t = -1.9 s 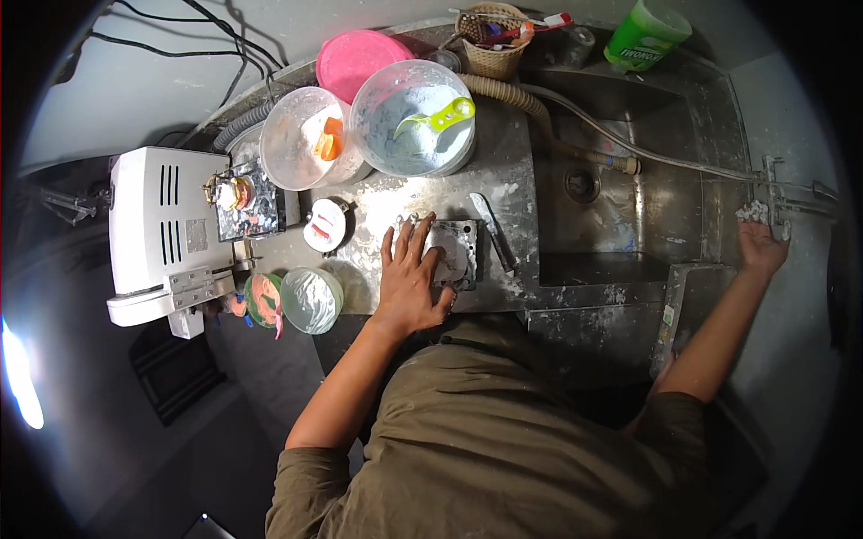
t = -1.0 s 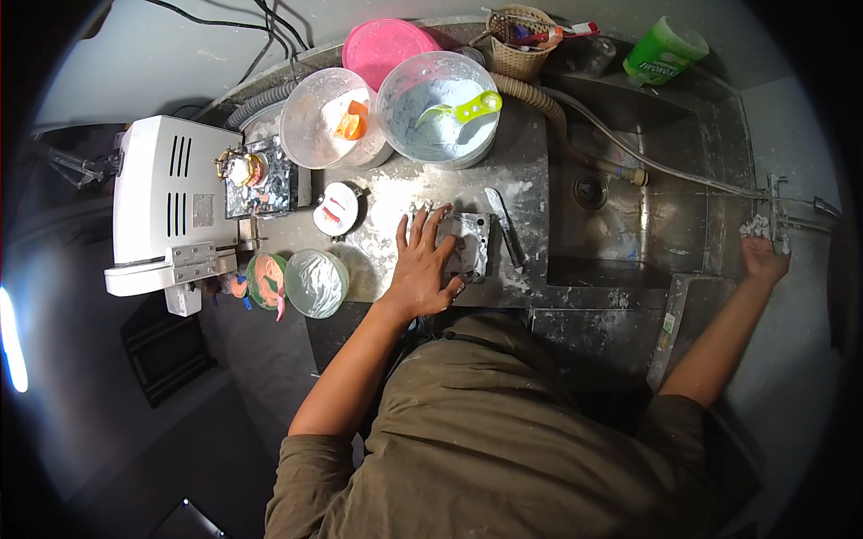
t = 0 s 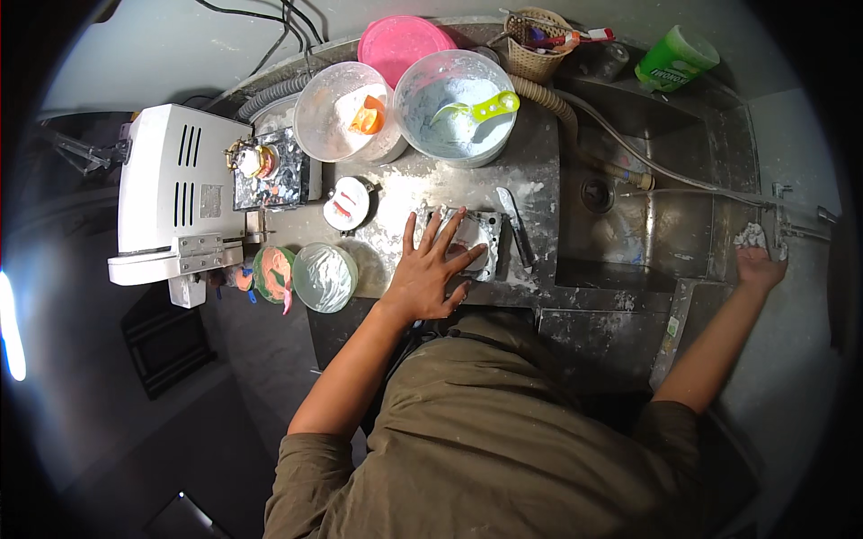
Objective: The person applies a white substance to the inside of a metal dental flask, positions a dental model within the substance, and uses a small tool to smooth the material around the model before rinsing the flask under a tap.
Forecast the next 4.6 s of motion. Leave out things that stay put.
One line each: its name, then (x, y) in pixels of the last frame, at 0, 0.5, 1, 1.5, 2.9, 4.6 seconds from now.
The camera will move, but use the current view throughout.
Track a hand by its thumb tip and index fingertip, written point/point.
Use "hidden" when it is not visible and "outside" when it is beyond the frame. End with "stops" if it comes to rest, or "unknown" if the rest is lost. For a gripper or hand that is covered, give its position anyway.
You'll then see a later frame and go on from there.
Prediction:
left hand: (462, 288)/(486, 244) (463, 294)/(479, 243) (465, 301)/(494, 252) (449, 290)/(451, 230) (425, 256)/(404, 218) (425, 230)/(423, 206)
right hand: (782, 245)/(765, 223) (743, 195)/(722, 178) (643, 175)/(644, 175) (663, 169)/(654, 164) (526, 207)/(542, 198) (642, 225)/(641, 210)

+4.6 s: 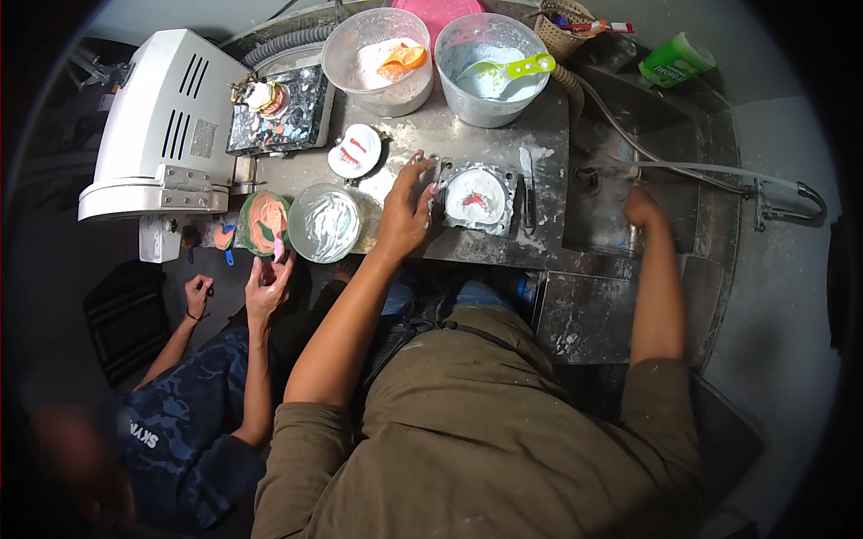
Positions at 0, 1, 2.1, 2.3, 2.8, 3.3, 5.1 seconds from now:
right hand: (628, 206)/(626, 193) (488, 246)/(488, 201) (465, 176)/(488, 141) (463, 183)/(480, 143) (502, 221)/(515, 172) (482, 269)/(500, 215) (446, 257)/(459, 204)

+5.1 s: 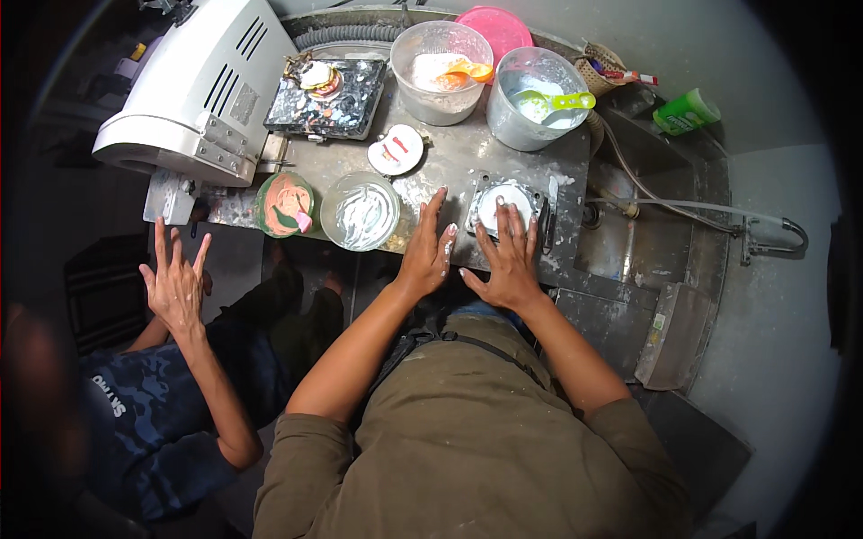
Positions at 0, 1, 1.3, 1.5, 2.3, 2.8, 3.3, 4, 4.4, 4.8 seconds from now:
translucent green mixing bowl: (360, 212) (360, 212) (360, 212) (360, 212) (411, 224) (612, 200) (586, 212) (562, 218) (572, 224) (565, 216)
right hand: (469, 265)/(489, 216) (623, 194)/(626, 182) (653, 186)/(651, 187) (654, 200)/(653, 208) (688, 207)/(682, 199) (687, 206)/(673, 199) (579, 211)/(582, 204) (566, 242)/(564, 238) (587, 211)/(588, 209) (568, 233)/(569, 220)

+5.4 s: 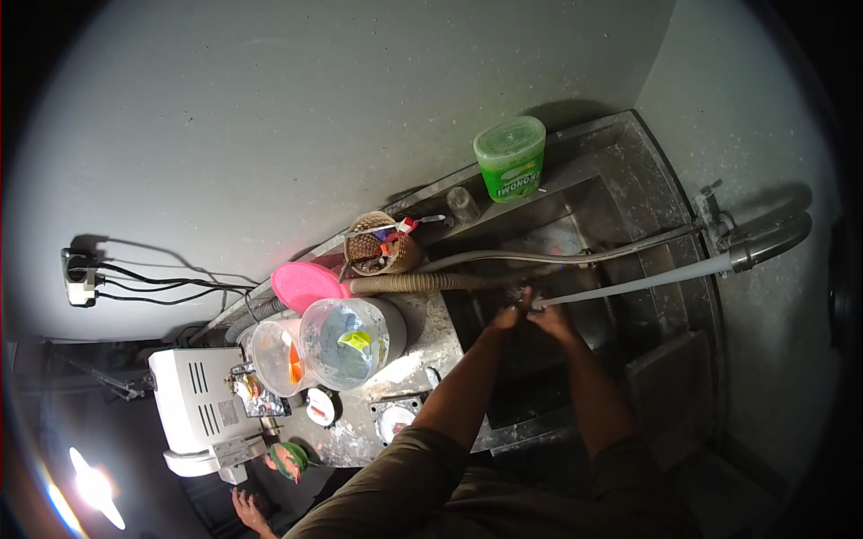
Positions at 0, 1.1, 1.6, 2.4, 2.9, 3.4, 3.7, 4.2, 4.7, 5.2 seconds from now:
translucent green mixing bowl: (527, 302) (498, 316) (536, 313) (529, 313) (528, 304) (538, 322) (518, 304) (522, 304) (531, 319) (513, 322)
left hand: (524, 295)/(521, 293) (494, 302)/(501, 305) (524, 296)/(534, 295) (507, 294)/(521, 295) (502, 297)/(517, 298) (510, 302)/(525, 305) (496, 298)/(510, 295) (499, 297)/(513, 297) (504, 298)/(516, 301) (525, 326)/(516, 290)
right hand: (521, 315)/(525, 304) (512, 343)/(509, 328) (535, 330)/(535, 320) (520, 334)/(511, 319) (518, 336)/(510, 321) (533, 336)/(535, 322) (512, 329)/(511, 317) (503, 332)/(510, 314) (508, 325)/(508, 305) (559, 322)/(557, 323)

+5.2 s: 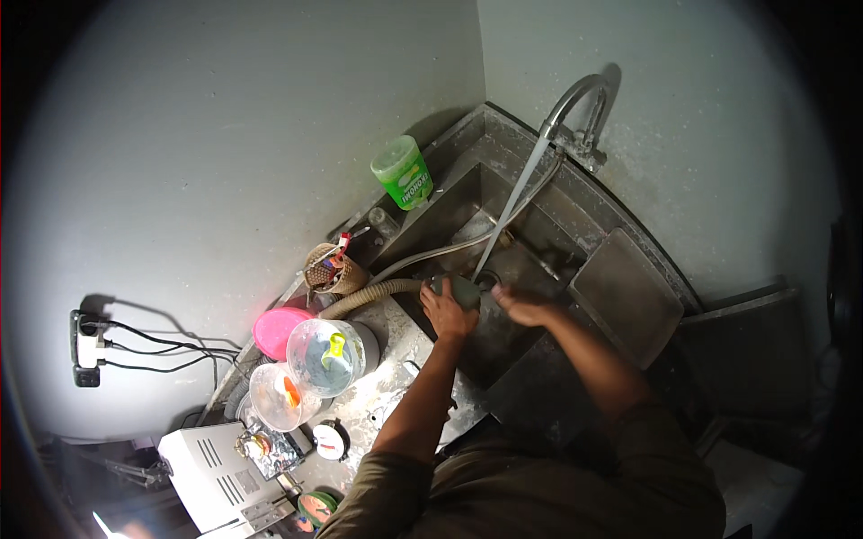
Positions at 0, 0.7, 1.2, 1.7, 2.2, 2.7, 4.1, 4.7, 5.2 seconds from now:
translucent green mixing bowl: (456, 295) hidden hidden hidden (559, 374) stops
smaller pink lid: (282, 331) (282, 331) (282, 331) (282, 331) (282, 331) (282, 331) (274, 384) (260, 414) (260, 414)
larger pink lid: hidden hidden hidden hidden hidden hidden (318, 313) (313, 352) (313, 352)
left hand: (474, 303)/(454, 277) (484, 300)/(485, 303) (473, 259)/(481, 257) (493, 276)/(498, 267) (443, 369)/(445, 349) (347, 438)/(346, 427) (324, 403)/(288, 385) (335, 430)/(319, 422) (408, 434)/(390, 409)
right hand: (498, 284)/(501, 291) (468, 264)/(475, 265) (466, 272)/(471, 267) (503, 261)/(504, 268) (585, 149)/(583, 153) (306, 305)/(308, 298) (288, 282)/(286, 274) (406, 366)/(411, 341) (431, 426)/(407, 392)

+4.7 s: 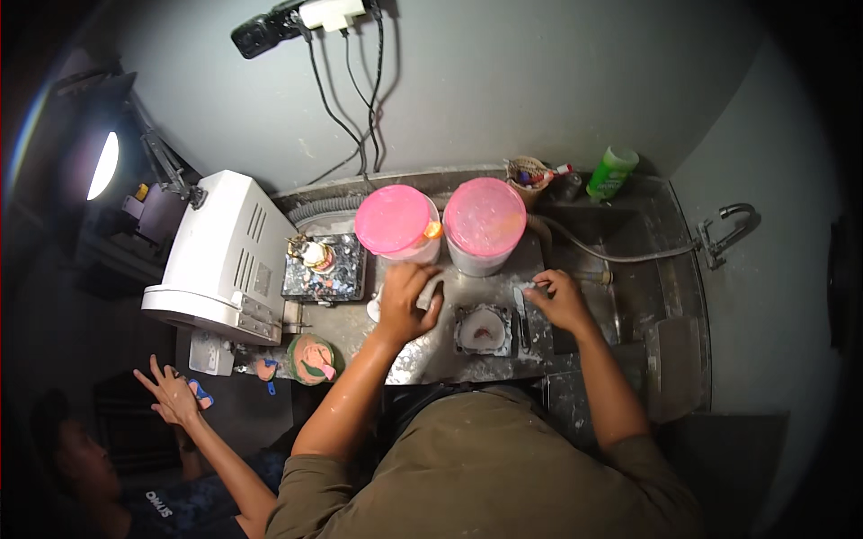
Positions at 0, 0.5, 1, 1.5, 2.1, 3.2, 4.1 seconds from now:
left hand: (440, 289)/(439, 269) (462, 352)/(466, 319) (469, 359)/(472, 325) (475, 365)/(477, 328) unknown
right hand: (523, 289)/(536, 277) (488, 358)/(494, 315) (484, 373)/(490, 323) (489, 365)/(501, 316) (497, 352)/(512, 303) (493, 366)/(499, 319) (474, 315)/(488, 283)

